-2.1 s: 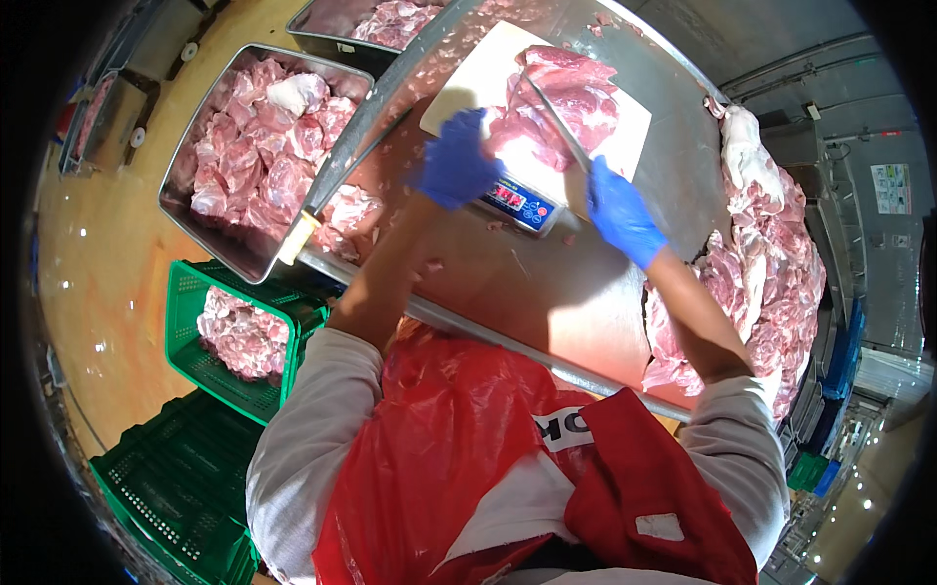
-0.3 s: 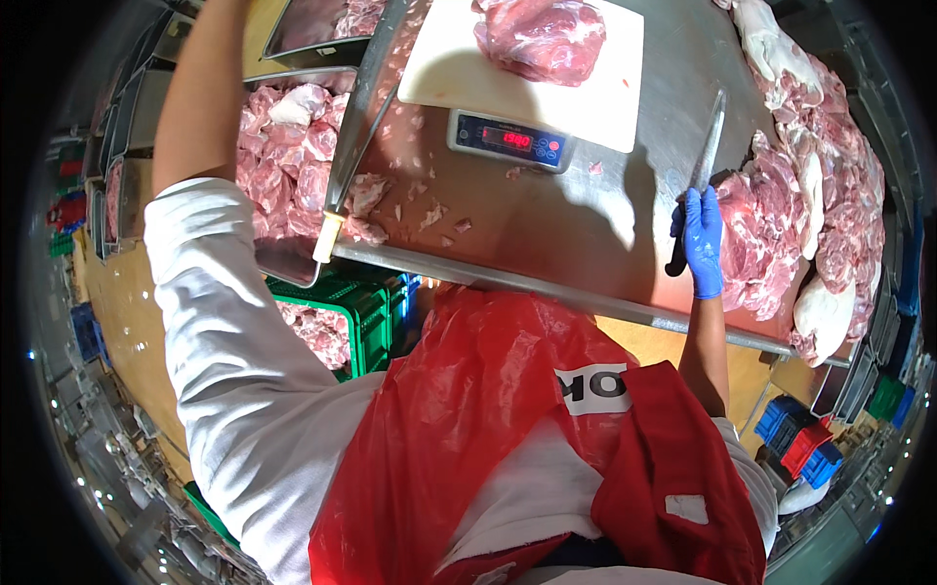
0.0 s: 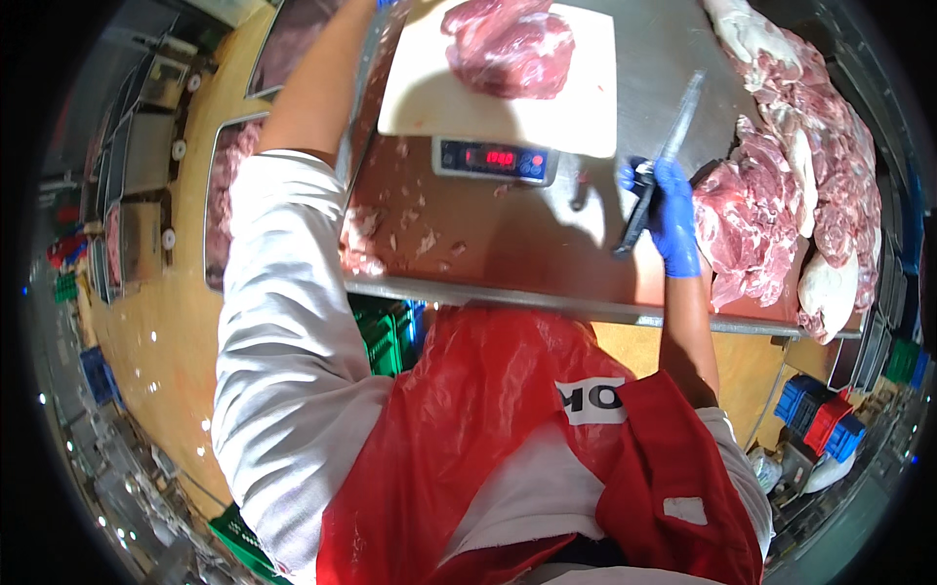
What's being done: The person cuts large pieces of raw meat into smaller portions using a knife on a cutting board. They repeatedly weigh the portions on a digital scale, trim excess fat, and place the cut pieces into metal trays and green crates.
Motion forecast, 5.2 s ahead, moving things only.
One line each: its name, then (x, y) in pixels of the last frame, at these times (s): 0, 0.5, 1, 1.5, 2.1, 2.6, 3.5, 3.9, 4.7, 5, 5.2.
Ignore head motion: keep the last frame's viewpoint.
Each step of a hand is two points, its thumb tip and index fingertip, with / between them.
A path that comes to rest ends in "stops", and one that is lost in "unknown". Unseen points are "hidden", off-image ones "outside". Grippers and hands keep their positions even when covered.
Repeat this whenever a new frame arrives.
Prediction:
black-handled butcher knife: (660, 164) (568, 102) (504, 9) (479, 11) (459, 16) (556, 53) (517, 220) (581, 217) (517, 191) (613, 278) (670, 305)
rounded portion of raw meat: (509, 48) (515, 55) (452, 59) (464, 61) (469, 73) (501, 60) (452, 248) (465, 317) (242, 159) hidden hidden
left hand: outside (495, 32)/(501, 32) (426, 74)/(428, 69) (436, 32)/(451, 29) (446, 47)/(443, 54) (496, 52)/(498, 26) (434, 233)/(452, 202) (436, 308)/(449, 276) (239, 163)/(215, 158) (404, 235)/(401, 212) (447, 273)/(455, 257)
right hand: (659, 160)/(646, 159) (588, 79)/(571, 81) (497, 6)/(489, 21) (463, 9)/(460, 17) outside/(443, 11) (558, 43)/(545, 47) (524, 247)/(499, 233) (584, 218)/(551, 211) (522, 190)/(511, 207) (617, 254)/(606, 252) (675, 295)/(666, 300)

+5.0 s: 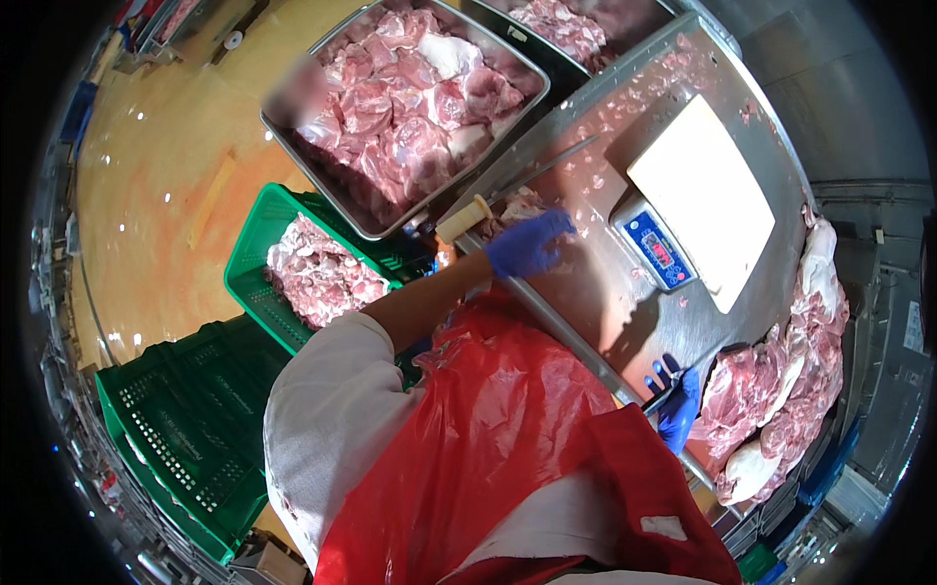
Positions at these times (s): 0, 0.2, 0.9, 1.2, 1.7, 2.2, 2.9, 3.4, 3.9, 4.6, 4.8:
black-handled butcher knife: (676, 385) (687, 420) (711, 465) (742, 426) (721, 405) (741, 432) (766, 365) (724, 408) (735, 423) (731, 403) (717, 381)
large slab of raw meat: (741, 392) (741, 392) (741, 392) (742, 395) (744, 358) (757, 335) (757, 299) (727, 304) (750, 338) stops
left hand: (560, 251)/(574, 232) (573, 307)/(589, 300) (709, 399)/(738, 385) (707, 411)/(732, 401) (734, 320)/(750, 312) (738, 334)/(752, 338) (733, 326)/(735, 316) (705, 300)/(706, 289) (715, 369)/(726, 346) (714, 358)/(709, 348) (714, 367)/(707, 355)
right hand: (693, 373)/(681, 365) (695, 415)/(685, 415) (711, 462)/(708, 457) (742, 426)/(738, 421) (714, 408)/(709, 403) (740, 431)/(733, 430) (767, 364)/(761, 361) (723, 410)/(716, 405) (729, 426)/(723, 423) (722, 413)/(724, 413) (710, 398)/(713, 394)

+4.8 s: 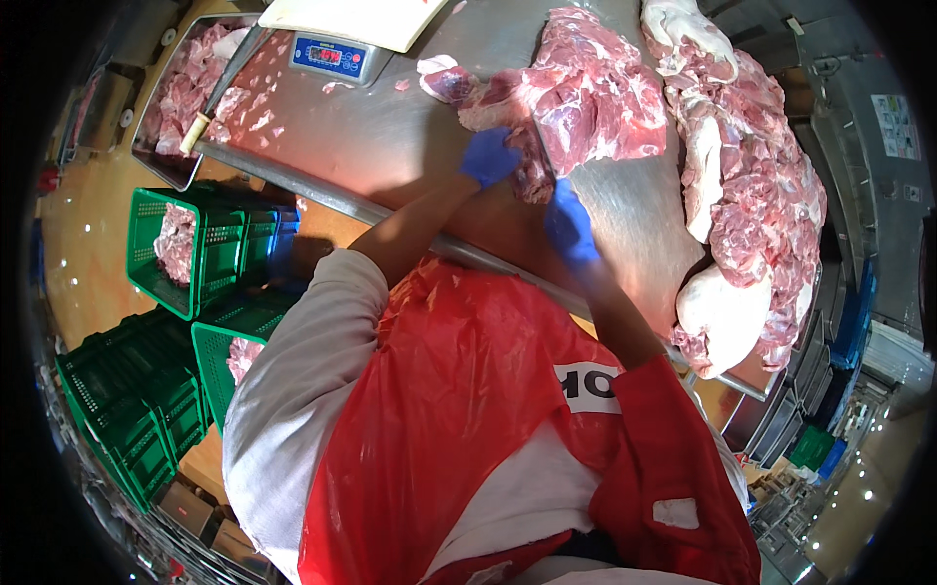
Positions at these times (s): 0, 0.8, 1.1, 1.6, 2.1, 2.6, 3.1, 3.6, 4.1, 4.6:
black-handled butcher knife: (550, 173) (537, 147) (570, 203) (571, 142) (546, 162) (534, 173) (554, 144) (566, 128) (597, 181) (566, 180)
large slab of raw meat: (568, 102) (553, 103) (544, 95) (542, 91) (535, 97) (545, 100) (562, 106) (561, 100) (552, 92) (537, 82)
left hand: (524, 151)/(510, 143) (511, 155)/(510, 153) (500, 148)/(496, 148) (479, 158)/(480, 156) (489, 158)/(485, 159) (492, 99)/(501, 77) (524, 96)/(527, 80) (528, 106)/(532, 93) (499, 99)/(506, 81) (491, 97)/(496, 86)
right hand: (554, 200)/(559, 195) (548, 179)/(552, 176) (574, 228)/(581, 224) (567, 163)/(571, 166) (551, 184)/(555, 182) (532, 205)/(537, 201) (547, 162)/(552, 167) (562, 148)/(572, 146) (601, 203)/(608, 195) (571, 209)/(580, 211)

